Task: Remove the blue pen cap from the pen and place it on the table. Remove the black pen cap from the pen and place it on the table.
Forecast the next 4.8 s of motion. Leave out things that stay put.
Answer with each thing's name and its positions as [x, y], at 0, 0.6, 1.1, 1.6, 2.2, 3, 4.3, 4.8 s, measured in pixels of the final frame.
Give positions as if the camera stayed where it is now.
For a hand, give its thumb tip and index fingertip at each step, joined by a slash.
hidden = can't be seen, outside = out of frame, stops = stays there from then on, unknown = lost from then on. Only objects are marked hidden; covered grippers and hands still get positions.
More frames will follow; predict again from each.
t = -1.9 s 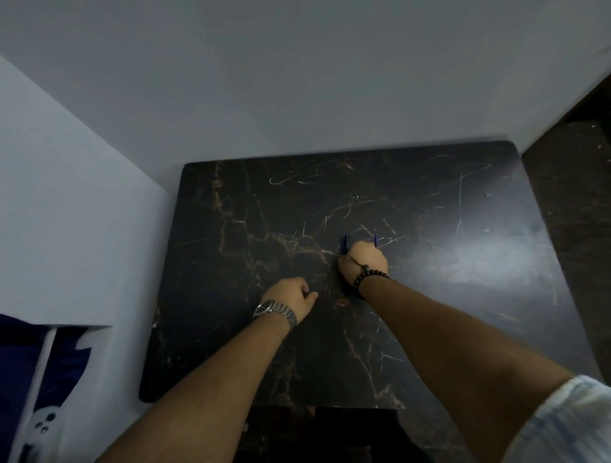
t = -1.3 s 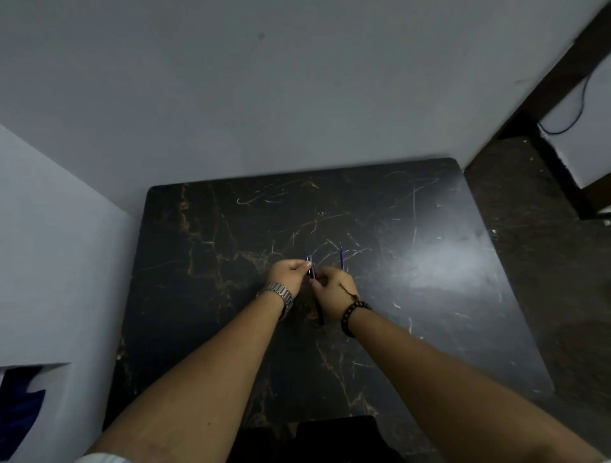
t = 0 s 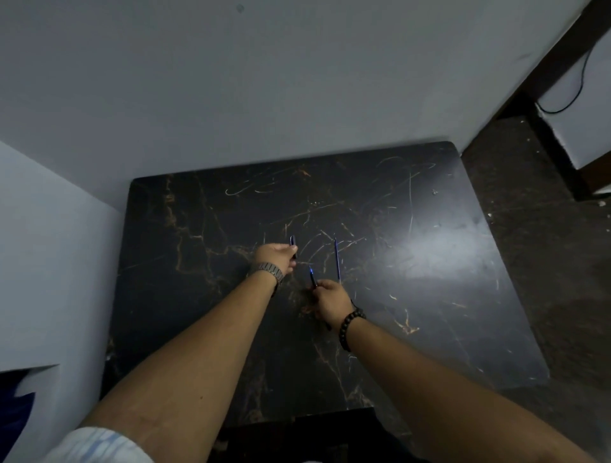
black pen barrel: [320, 304] [323, 307] [306, 309] [307, 303] [309, 298] [310, 296] [318, 304] [322, 301]
blue pen tip section: [312, 276] [315, 276] [304, 275] [297, 267] [303, 262] [301, 258] [286, 277] hidden
left hand: [294, 249]/[294, 250] [284, 249]/[283, 262] [299, 281]/[310, 275] [312, 268]/[299, 265] [306, 262]/[313, 258] [311, 266]/[302, 254] [292, 281]/[285, 283] [306, 271]/[307, 270]
right hand: [315, 292]/[304, 292] [319, 293]/[316, 289] [309, 298]/[299, 298] [302, 289]/[302, 289] [303, 284]/[305, 283] [303, 280]/[305, 277] [312, 299]/[315, 294] [316, 291]/[320, 286]

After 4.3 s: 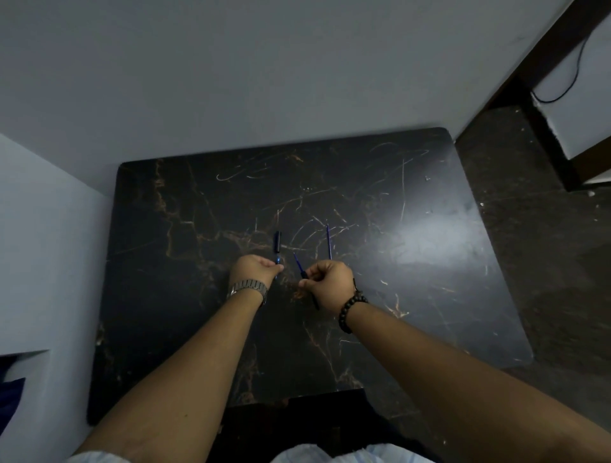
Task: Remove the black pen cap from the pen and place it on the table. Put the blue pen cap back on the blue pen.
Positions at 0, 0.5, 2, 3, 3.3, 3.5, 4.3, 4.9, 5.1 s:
black pen barrel: [309, 288] [313, 285] [311, 296] [294, 285] [294, 280] [292, 279] [292, 284] [284, 286] [276, 289]
thin blue ink refill: [298, 262] [307, 256] [265, 270] [264, 262] stops
thin blue ink refill: [328, 245] [328, 245] [328, 245] [319, 238] [321, 231] [316, 231] [294, 240] [282, 263] [273, 266]
left hand: [284, 266]/[277, 268] [297, 256]/[298, 255] [271, 247]/[269, 250] [299, 298]/[292, 294] [297, 293]/[291, 286] [294, 292]/[288, 286] [292, 296]/[288, 290] [287, 299]/[280, 291] [280, 302]/[273, 295]
right hand: [304, 283]/[306, 278] [308, 276]/[311, 270] [305, 283]/[308, 279] [331, 243]/[335, 245] [321, 238]/[324, 240] [318, 234]/[316, 235] [298, 249]/[296, 244] [298, 256]/[295, 255] [273, 260]/[293, 262]

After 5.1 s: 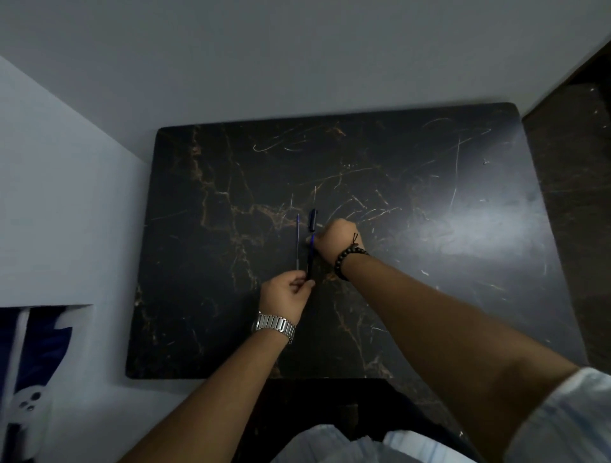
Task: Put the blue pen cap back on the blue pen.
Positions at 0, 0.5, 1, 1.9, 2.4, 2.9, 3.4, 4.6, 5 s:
black pen barrel: [309, 269] [309, 268] [323, 265] [329, 265] [334, 261] [336, 261] stops
blue pen tip section: [312, 242] [334, 227] [349, 209] [337, 235] [339, 232] stops
thin blue ink refill: [312, 245] [311, 245] [332, 237] hidden hidden hidden hidden hidden hidden
left hand: [313, 283]/[306, 275] [310, 281]/[303, 271] [322, 279]/[316, 267] [330, 279]/[321, 267] [336, 275]/[328, 265] [340, 276]/[331, 266] [336, 277]/[329, 266] [342, 278]/[334, 267] [341, 279]/[333, 268]
right hand: [308, 239]/[328, 242] [335, 224]/[332, 229] [349, 207]/[344, 212] [338, 235]/[337, 239] [340, 238]/[340, 227] [337, 237]/[343, 221] [335, 234]/[333, 223] [334, 242]/[344, 235] [345, 238]/[337, 232]

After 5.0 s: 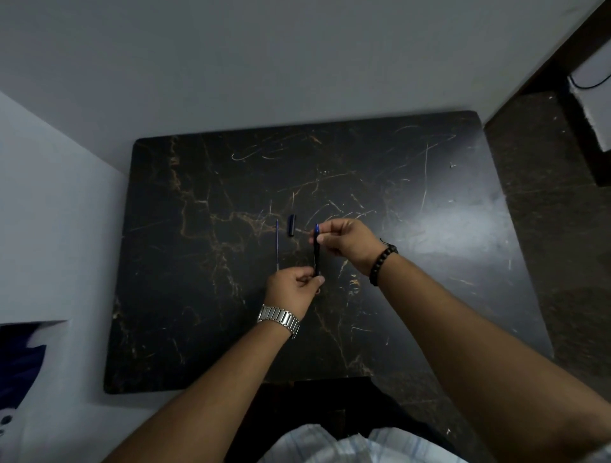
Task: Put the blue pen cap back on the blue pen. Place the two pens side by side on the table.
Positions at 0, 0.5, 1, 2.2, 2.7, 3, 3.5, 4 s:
black pen barrel: [317, 264] [319, 259] [335, 261] [345, 264] [349, 273] [340, 264] [340, 263] [339, 235]
dark blue pen cap: [291, 225] [291, 225] hidden [340, 222] [346, 231] [336, 223] [330, 227] [334, 204]
blue pen tip section: [317, 234] [320, 227] [338, 227] hidden hidden hidden hidden hidden
thin blue ink refill: [277, 246] [277, 246] [277, 246] [277, 246] [277, 246] [277, 246] [287, 245] [320, 222]
left hand: [319, 281]/[312, 271] [325, 274]/[318, 267] [306, 219]/[294, 218] [335, 223]/[345, 219] [282, 221]/[286, 217] [282, 243]/[268, 247] [292, 244]/[276, 248] [319, 223]/[312, 228]
right hand: [321, 240]/[313, 235] [320, 237]/[314, 235] [338, 236]/[332, 236] [344, 208]/[332, 237] [341, 216]/[330, 245] [331, 231]/[329, 237] [327, 242]/[333, 237] [330, 213]/[337, 214]

